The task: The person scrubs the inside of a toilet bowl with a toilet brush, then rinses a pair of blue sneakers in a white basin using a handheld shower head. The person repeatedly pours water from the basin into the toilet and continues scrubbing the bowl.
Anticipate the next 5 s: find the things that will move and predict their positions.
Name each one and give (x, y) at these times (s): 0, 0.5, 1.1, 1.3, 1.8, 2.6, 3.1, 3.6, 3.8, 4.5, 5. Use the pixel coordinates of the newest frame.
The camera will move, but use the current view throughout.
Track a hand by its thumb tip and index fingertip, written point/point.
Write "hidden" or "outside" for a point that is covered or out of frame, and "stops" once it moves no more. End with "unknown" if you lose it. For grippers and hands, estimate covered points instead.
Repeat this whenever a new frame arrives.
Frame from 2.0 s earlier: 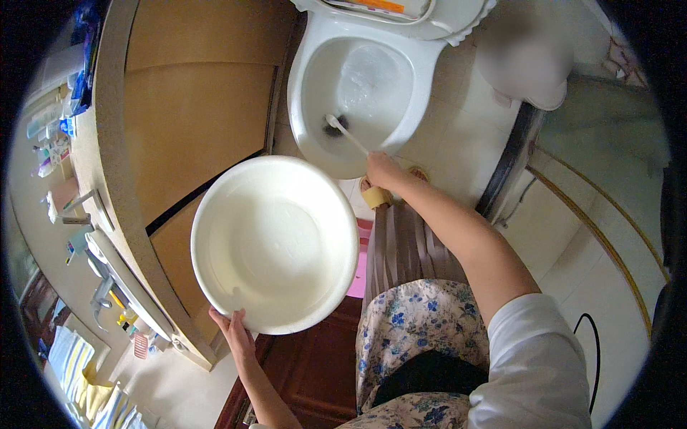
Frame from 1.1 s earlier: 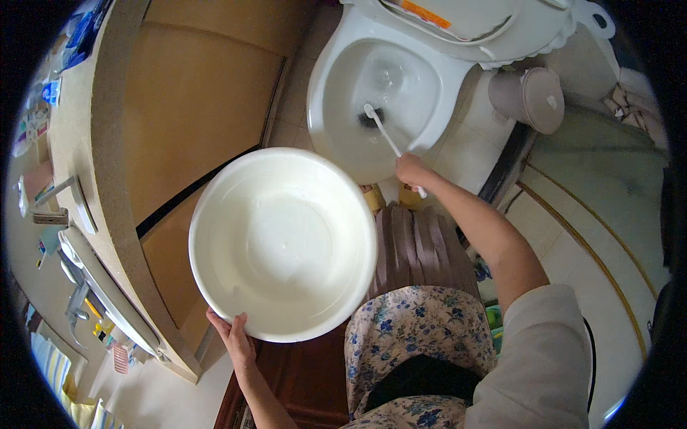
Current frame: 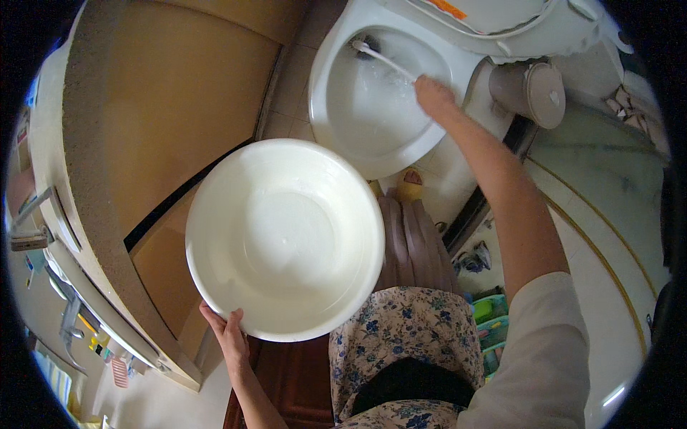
white plastic basin: (286, 239) (289, 256) (290, 265) (286, 268) (276, 271) (300, 248) (484, 218) (520, 217) (510, 243) (529, 226) (532, 226)
white toilet brush with dark bristles: (391, 63) (437, 118) (444, 87) (426, 53) (389, 155) (387, 162) (364, 164) (342, 166) (343, 165) (342, 174) (358, 171)
left hand: (238, 314)/(214, 295) (242, 321)/(216, 303) (249, 328)/(223, 312) (251, 332)/(227, 317) (249, 336)/(226, 321) (229, 316)/(202, 296) (301, 264)/(271, 225) (464, 197)/(458, 159) (483, 230)/(481, 202) (490, 232)/(490, 222) (364, 186)/(350, 186)
right hand: (412, 87)/(418, 91) (441, 133)/(446, 149) (463, 114)/(463, 112) (457, 75)/(458, 72) (410, 175)/(423, 181) (407, 188)/(406, 189) (428, 191)/(430, 180) (344, 220)/(345, 210) (334, 217)/(335, 212) (340, 242)/(338, 235) (348, 222)/(347, 217)

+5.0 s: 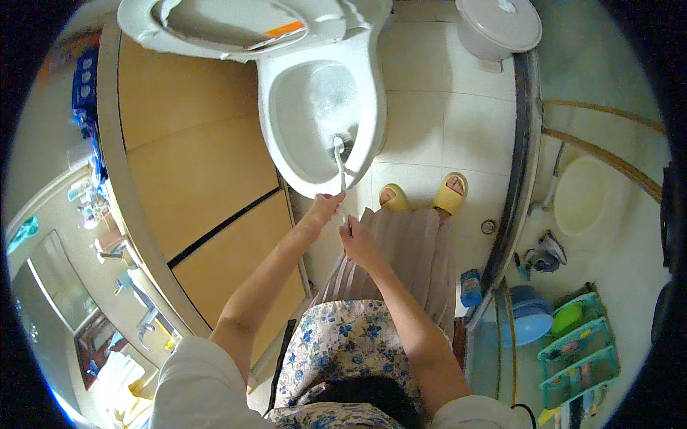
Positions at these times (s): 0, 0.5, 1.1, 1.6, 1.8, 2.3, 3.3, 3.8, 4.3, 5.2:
white toilet brush with dark bristles: (342, 180) (321, 138) (329, 145) (330, 134) (337, 135) (359, 119) (325, 172) (303, 181) (341, 115) (324, 158)
left hand: (342, 192)/(336, 195) (316, 162)/(326, 171) (321, 175)/(330, 174) (329, 153)/(336, 154) (335, 159)/(340, 166) (344, 158)/(344, 154) (313, 190)/(304, 201) (279, 206)/(279, 212) (320, 146)/(321, 144) (306, 193)/(307, 206)
right hand: (339, 227)/(343, 223) (347, 201)/(347, 188) (375, 151)/(338, 134) (354, 160)/(338, 148) (391, 176)/(374, 168) (435, 204)/(417, 197) (436, 215)/(419, 209) (438, 217)/(422, 212) (444, 224)/(429, 218) (447, 239)/(435, 233)

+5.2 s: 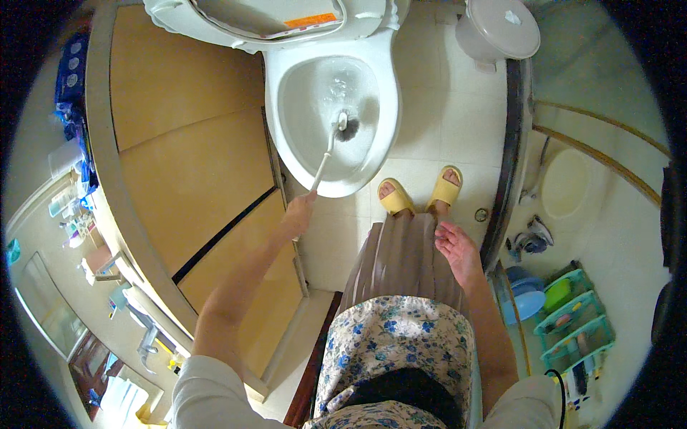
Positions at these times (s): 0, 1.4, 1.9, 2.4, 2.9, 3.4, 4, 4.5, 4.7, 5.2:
white toilet brush with dark bristles: (325, 159) (337, 133) (357, 148) (366, 148) (370, 144) (346, 154) (355, 150) (351, 169) (357, 164) (359, 172)
left hand: (309, 195)/(310, 208) (341, 172)/(338, 167) (374, 188)/(373, 188) (367, 193)/(363, 181) (366, 190)/(362, 176) (340, 198)/(334, 190) (347, 199)/(344, 195) (340, 208)/(335, 207) (346, 207)/(342, 210) (363, 211)/(363, 219)
right hand: (458, 230)/(445, 226) (446, 212)/(440, 211) (216, 81)/(214, 72) (220, 27)/(224, 18) (224, 34)/(224, 21) (307, 173)/(297, 149) (464, 261)/(467, 244) (480, 262)/(481, 245) (499, 222)/(497, 196) unknown

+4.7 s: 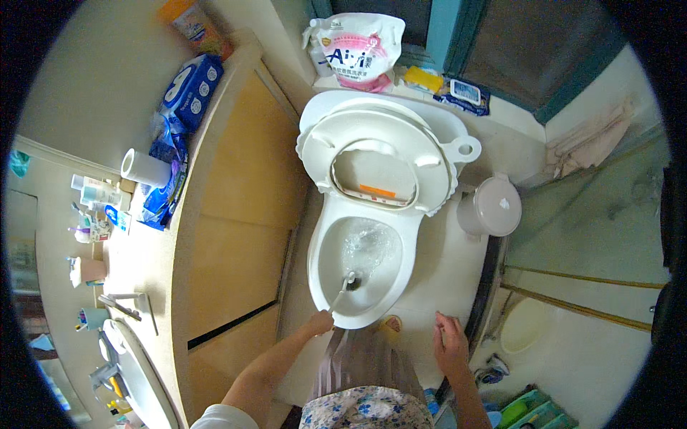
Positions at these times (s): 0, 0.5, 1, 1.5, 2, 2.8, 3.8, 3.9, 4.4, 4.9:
white toilet brush with dark bristles: (338, 296) (338, 302) (339, 303) (337, 302) (342, 299) (344, 294) (341, 298) (343, 299) (354, 288) (355, 267)
left hand: (323, 325)/(319, 326) (337, 329)/(334, 335) (335, 332)/(334, 335) (335, 337)/(331, 336) (341, 331)/(340, 331) (343, 332)/(341, 326) (339, 329)/(334, 327) (337, 337)/(334, 334) (297, 357)/(298, 354) (293, 369)/(296, 368)
right hand: (436, 330)/(435, 318) (410, 163)/(408, 140) (402, 49)/(394, 37) (373, 23)/(367, 19) (404, 54)/(404, 54) (387, 26)/(385, 7) (336, 318)/(339, 322) (341, 317)/(344, 321) (362, 312)/(366, 299) (358, 299)/(364, 283)

